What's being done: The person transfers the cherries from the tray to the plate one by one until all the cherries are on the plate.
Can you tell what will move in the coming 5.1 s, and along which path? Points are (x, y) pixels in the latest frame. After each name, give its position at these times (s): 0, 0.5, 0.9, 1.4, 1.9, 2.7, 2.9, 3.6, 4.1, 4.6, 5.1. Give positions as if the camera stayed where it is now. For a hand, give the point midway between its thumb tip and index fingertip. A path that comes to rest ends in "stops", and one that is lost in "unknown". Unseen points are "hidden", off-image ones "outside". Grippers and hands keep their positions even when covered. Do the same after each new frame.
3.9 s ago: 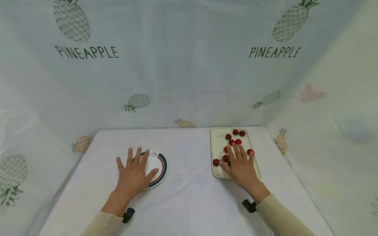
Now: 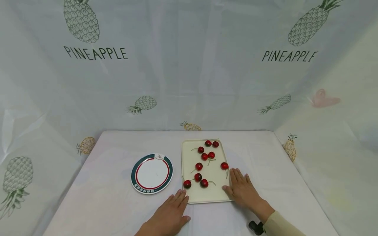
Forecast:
left hand: (190, 214) (182, 208) (139, 168) (128, 165) (133, 167) (137, 170) stops

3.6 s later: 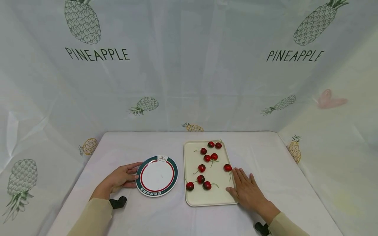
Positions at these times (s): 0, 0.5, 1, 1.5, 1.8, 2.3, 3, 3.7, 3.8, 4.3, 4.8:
red cherry: (227, 168) (227, 168) (227, 168) (227, 168) (216, 174) (216, 174) (214, 167) (201, 159) (198, 158) (171, 160) (150, 164)

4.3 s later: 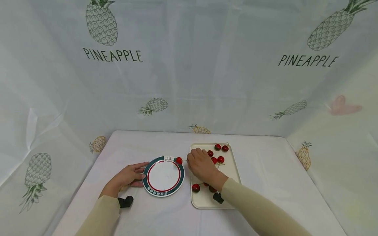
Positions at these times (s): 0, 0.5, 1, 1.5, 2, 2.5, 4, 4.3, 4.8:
red cherry: (178, 161) (158, 164) (154, 167) stops
red cherry: (213, 189) (213, 189) (213, 189) (213, 189) (213, 189) (213, 189) (213, 189) (213, 187) (213, 181)
right hand: (190, 163) (167, 165) (163, 167) (163, 168) (166, 165) (182, 165) (227, 189) (226, 189) (226, 181)

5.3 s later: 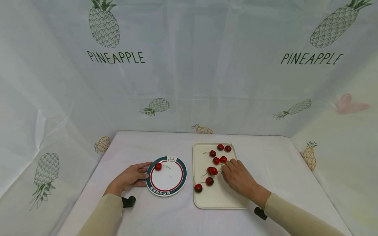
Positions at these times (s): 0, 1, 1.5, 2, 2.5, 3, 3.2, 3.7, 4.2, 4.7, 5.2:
red cherry: (214, 171) (199, 162) (188, 162) (172, 161) (168, 162) stops
right hand: (226, 174) (211, 166) (198, 165) (181, 164) (175, 164) (173, 165) (173, 165) (180, 167) (205, 165) (206, 175) (209, 177)

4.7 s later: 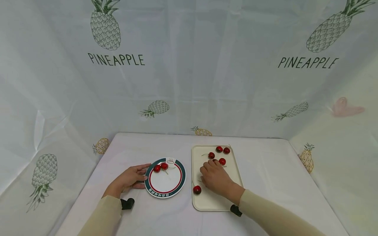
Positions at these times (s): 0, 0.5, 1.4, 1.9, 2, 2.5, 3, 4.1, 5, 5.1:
red cherry: hidden hidden (212, 171) (208, 168) (206, 168) (201, 167) (189, 166) (173, 162) stops
right hand: (205, 177) (208, 179) (228, 171) (223, 169) (222, 168) (216, 166) (203, 165) (184, 164) (179, 168) (179, 168)

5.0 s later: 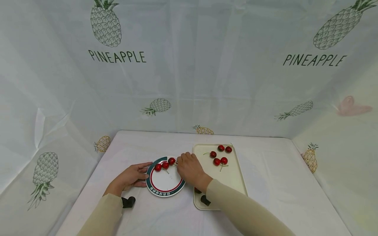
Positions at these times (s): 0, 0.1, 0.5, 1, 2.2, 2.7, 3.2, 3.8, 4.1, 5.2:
red cherry: (197, 190) (197, 190) (197, 190) (197, 190) (199, 182) (196, 175) (188, 173) (172, 173) (166, 176) (157, 176)
right hand: (181, 167) (181, 167) (194, 166) (197, 177) (210, 177) (210, 173) (201, 171) (185, 172) (178, 175) (168, 177)

